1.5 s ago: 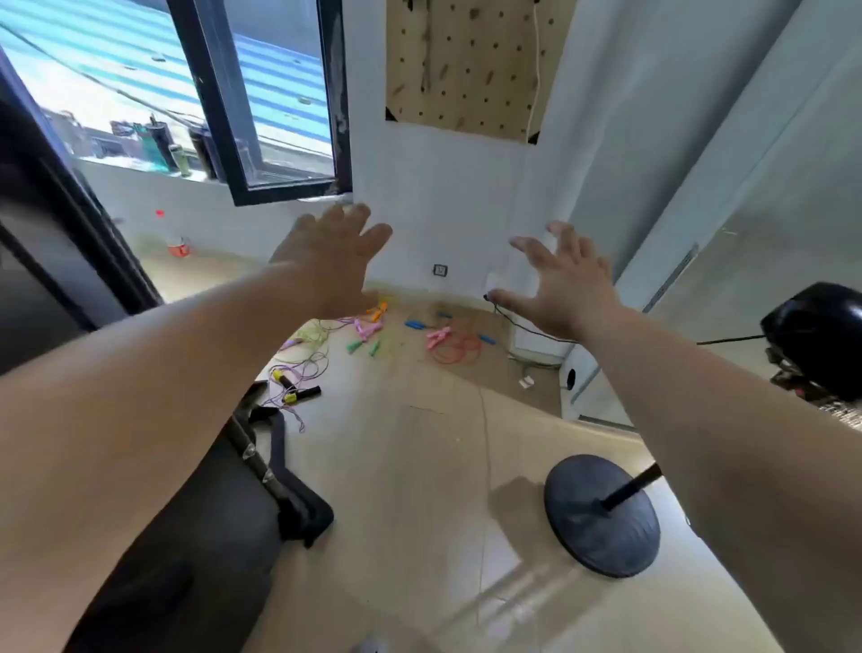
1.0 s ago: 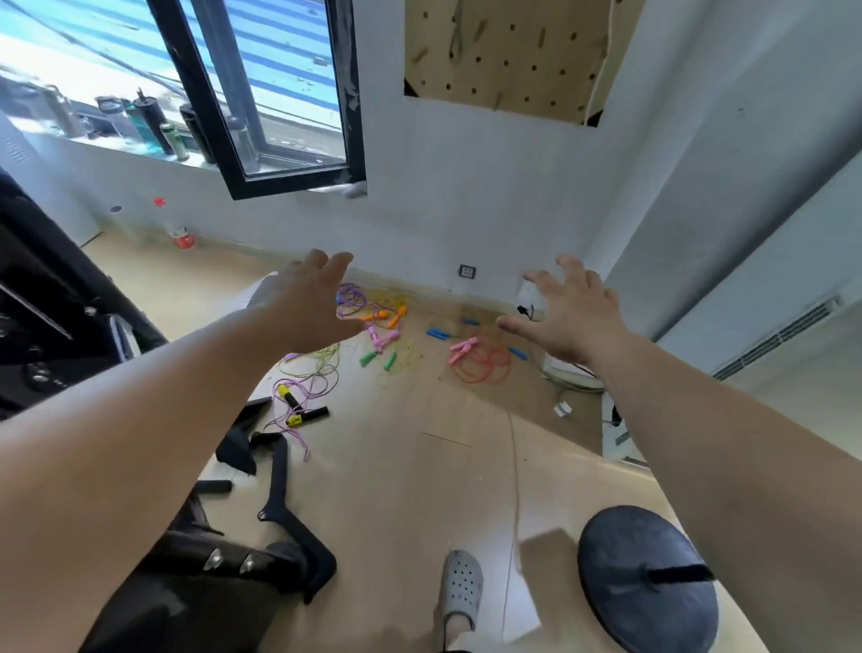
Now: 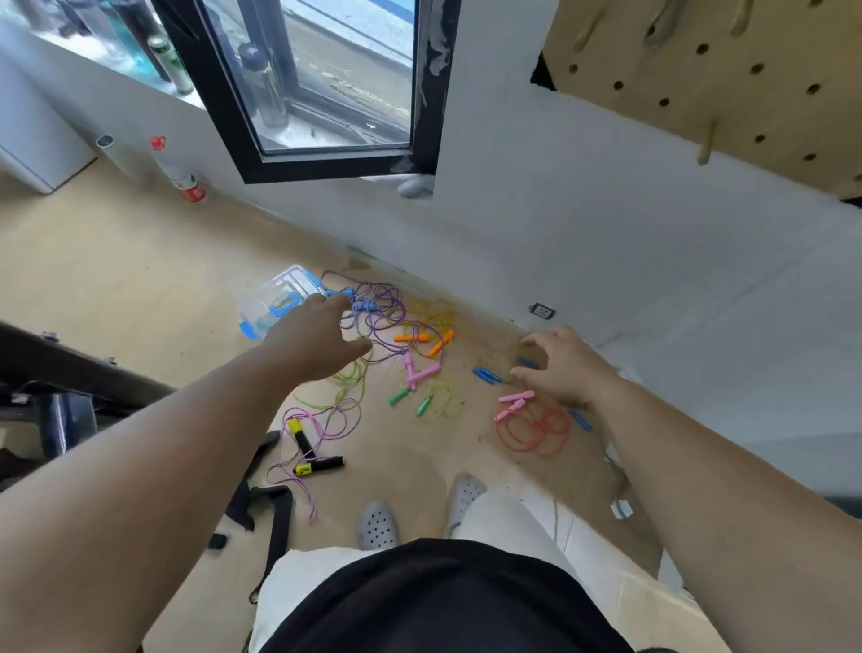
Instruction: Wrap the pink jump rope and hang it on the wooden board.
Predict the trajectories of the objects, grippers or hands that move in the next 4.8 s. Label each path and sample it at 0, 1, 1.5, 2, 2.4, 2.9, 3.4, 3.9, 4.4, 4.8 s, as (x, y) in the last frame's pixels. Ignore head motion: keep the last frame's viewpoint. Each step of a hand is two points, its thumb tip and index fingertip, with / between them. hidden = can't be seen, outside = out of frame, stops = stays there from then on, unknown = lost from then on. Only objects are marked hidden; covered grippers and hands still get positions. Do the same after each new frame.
pink jump rope with black and yellow handles: (308, 452) (308, 452) (308, 452) (319, 428) (336, 408) (349, 397) (366, 336) (422, 303) (601, 412) outside
left hand: (370, 344)/(346, 302) (310, 426)/(300, 426) (319, 448)/(297, 448) (313, 434)/(313, 428) (324, 408)/(317, 407) (337, 409)/(333, 410) (335, 351)/(333, 355) (432, 281)/(431, 270) (623, 452)/(617, 386) outside
right hand: (510, 372)/(524, 343) (355, 392)/(357, 384) (337, 423)/(336, 415) (331, 423)/(330, 412) (339, 382)/(341, 384) (359, 376)/(361, 372) (385, 306)/(391, 315) (431, 286)/(436, 263) (632, 398)/(625, 369) outside/(861, 460)

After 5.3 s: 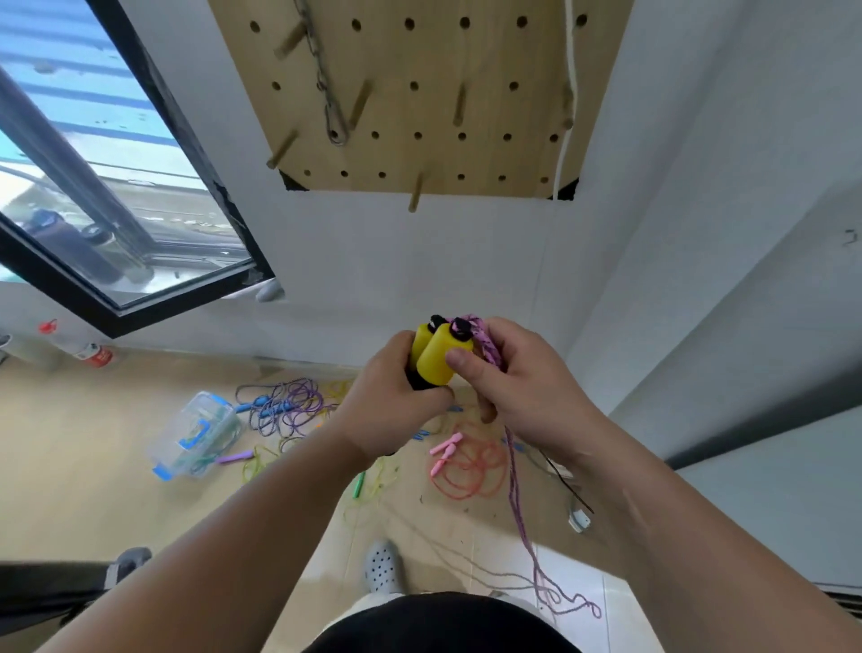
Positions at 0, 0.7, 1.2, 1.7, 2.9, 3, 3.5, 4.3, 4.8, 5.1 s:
pink jump rope with black and yellow handles: (442, 366) (342, 295) (324, 262) (318, 261) (372, 282) (386, 290) (411, 319) (454, 306) (442, 303) (443, 298)
left hand: (449, 394)/(436, 362) (364, 282)/(364, 272) (344, 257)/(346, 226) (344, 247)/(339, 230) (373, 285)/(357, 232) (383, 302)/(375, 259) (416, 336)/(420, 304) (440, 324)/(437, 296) (442, 331)/(439, 304) (446, 316)/(438, 295)
right hand: (443, 349)/(453, 353) (363, 313)/(359, 324) (361, 274)/(374, 288) (340, 274)/(343, 280) (401, 312)/(400, 281) (408, 311)/(391, 283) (447, 329)/(427, 299) (474, 291)/(475, 259) (493, 270)/(511, 289) (496, 279)/(506, 294)

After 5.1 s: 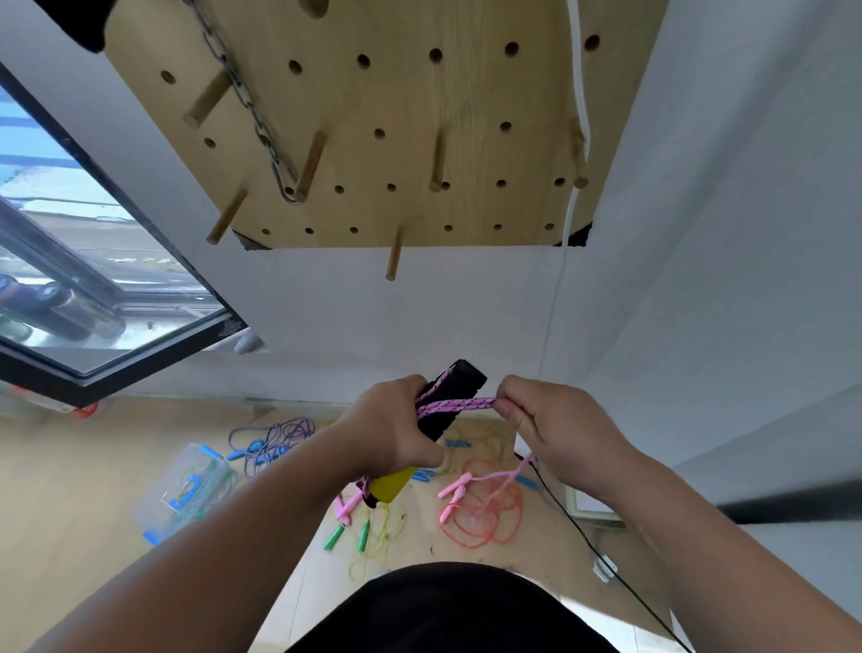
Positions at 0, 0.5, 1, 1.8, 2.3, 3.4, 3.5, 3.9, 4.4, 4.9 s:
pink jump rope with black and yellow handles: (428, 424) (452, 471) (428, 396) (473, 457) (451, 446) (463, 432) (470, 462) (455, 435) (438, 403) (457, 422)
left hand: (434, 452)/(423, 420) (411, 471)/(436, 448) (412, 417)/(412, 384) (445, 485)/(468, 455) (417, 428)/(439, 420) (491, 478)/(488, 433) (488, 520)/(483, 460) (459, 464)/(448, 423) (465, 418)/(446, 403) (481, 434)/(483, 426)
right hand: (496, 400)/(511, 416) (497, 409)/(512, 417) (478, 386)/(467, 387) (505, 421)/(520, 450) (459, 392)/(471, 413) (515, 420)/(526, 437) (516, 428)/(524, 438) (465, 400)/(472, 416) (521, 416)/(515, 428) (506, 411)/(514, 430)

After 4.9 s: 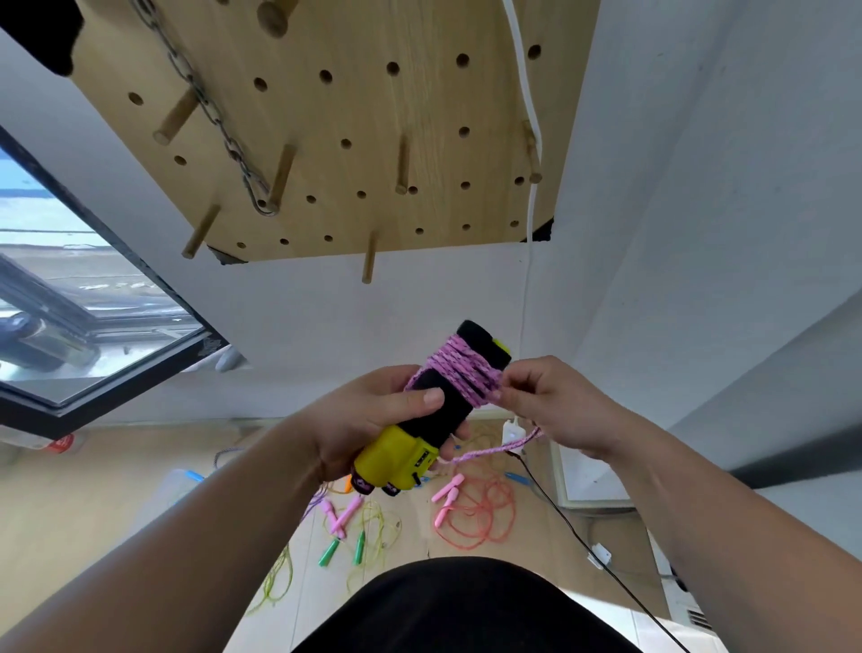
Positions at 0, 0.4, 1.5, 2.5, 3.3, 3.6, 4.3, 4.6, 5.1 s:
pink jump rope with black and yellow handles: (436, 404) (461, 440) (432, 361) (426, 359) (452, 351) (442, 337) (430, 361) (418, 362) (417, 355)
left hand: (456, 407)/(461, 406) (462, 474)/(445, 431) (432, 344)/(461, 358) (452, 365)/(416, 361) (435, 327)/(457, 341) (466, 385)/(459, 317) (453, 397)/(470, 360) (426, 395)/(446, 381) (424, 356)/(445, 358)
right hand: (482, 391)/(490, 408) (459, 395)/(472, 407) (472, 364)/(477, 381) (449, 340)/(436, 350) (465, 347)/(461, 353) (459, 322)/(437, 321) (440, 356)/(448, 342) (429, 364)/(434, 344) (422, 358)/(431, 339)

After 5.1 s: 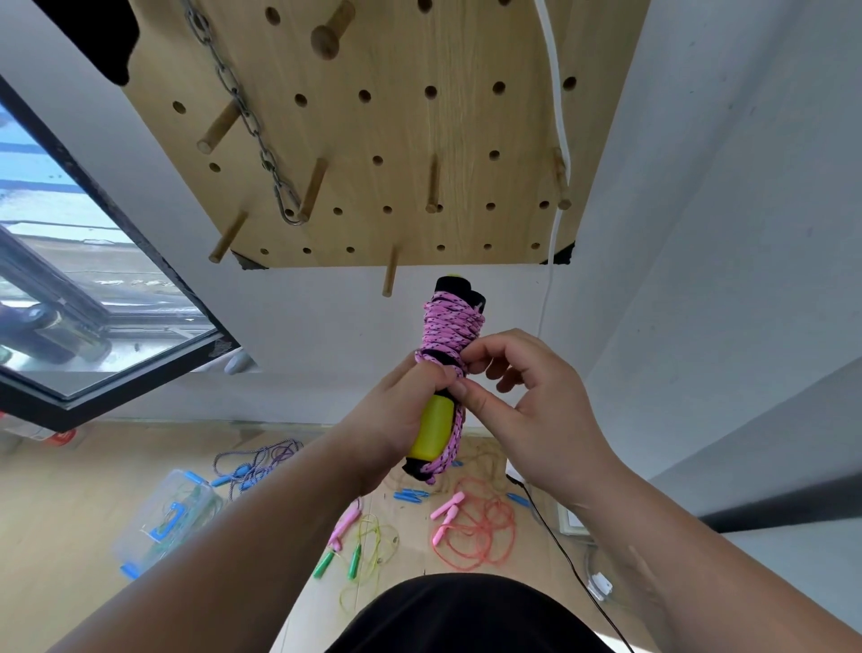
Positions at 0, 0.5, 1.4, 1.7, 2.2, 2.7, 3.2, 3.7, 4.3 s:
pink jump rope with black and yellow handles: (444, 376) (451, 356) (463, 373) (461, 386) (473, 383) (475, 389) (463, 387) (447, 394) (336, 377)
left hand: (451, 378)/(470, 380) (466, 352)/(481, 343) (464, 332)/(483, 364) (466, 344)/(482, 400) (490, 364)/(491, 369) (498, 380)/(486, 379) (485, 422)/(459, 416) (452, 429)/(423, 398) (318, 387)/(322, 362)
right hand: (450, 380)/(460, 361) (459, 359)/(466, 356) (476, 350)/(481, 357) (477, 369)/(479, 359) (505, 368)/(496, 367) (497, 377)/(522, 369) (481, 368)/(495, 372) (458, 394)/(468, 384) (310, 273)/(327, 301)

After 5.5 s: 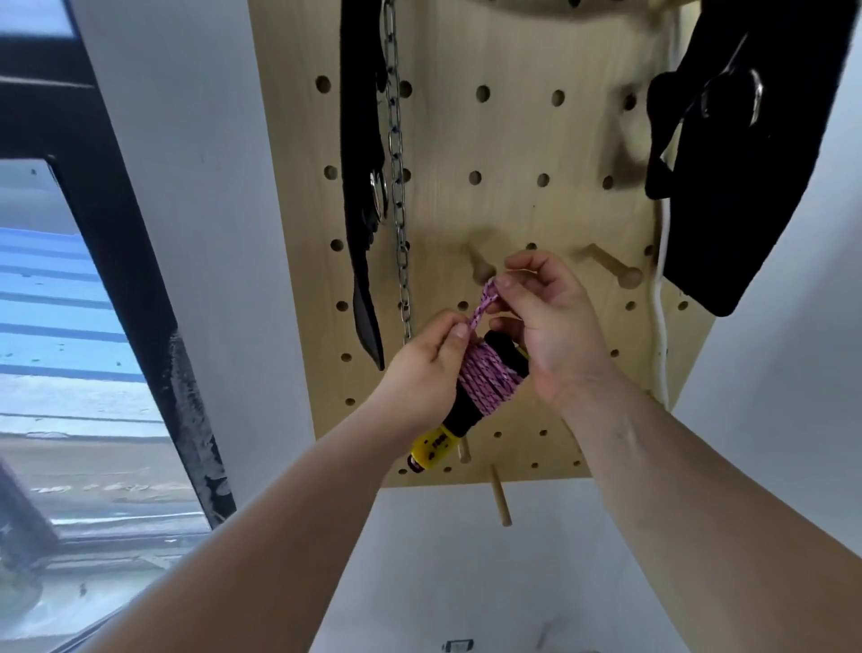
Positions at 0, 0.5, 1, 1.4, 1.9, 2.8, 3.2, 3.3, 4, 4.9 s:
pink jump rope with black and yellow handles: (471, 396) (469, 358) (468, 362) (476, 346) (464, 332) (435, 440) (435, 440) (435, 440) (441, 450) (416, 483)
left hand: (465, 321)/(480, 341) (471, 283)/(472, 304) (486, 290)/(498, 306) (459, 268)/(464, 293) (442, 260)/(447, 275) (447, 317)/(452, 310) (461, 469)/(447, 459) (460, 486)/(442, 477) (439, 444)/(430, 458) (425, 451)/(420, 441)
right hand: (498, 285)/(501, 270) (499, 256)/(506, 248) (484, 270)/(496, 256) (492, 265)/(494, 255) (482, 249)/(481, 246) (566, 303)/(555, 296) (591, 425)/(588, 427) (578, 440)/(577, 438) (464, 353)/(474, 325) (501, 259)/(479, 284)

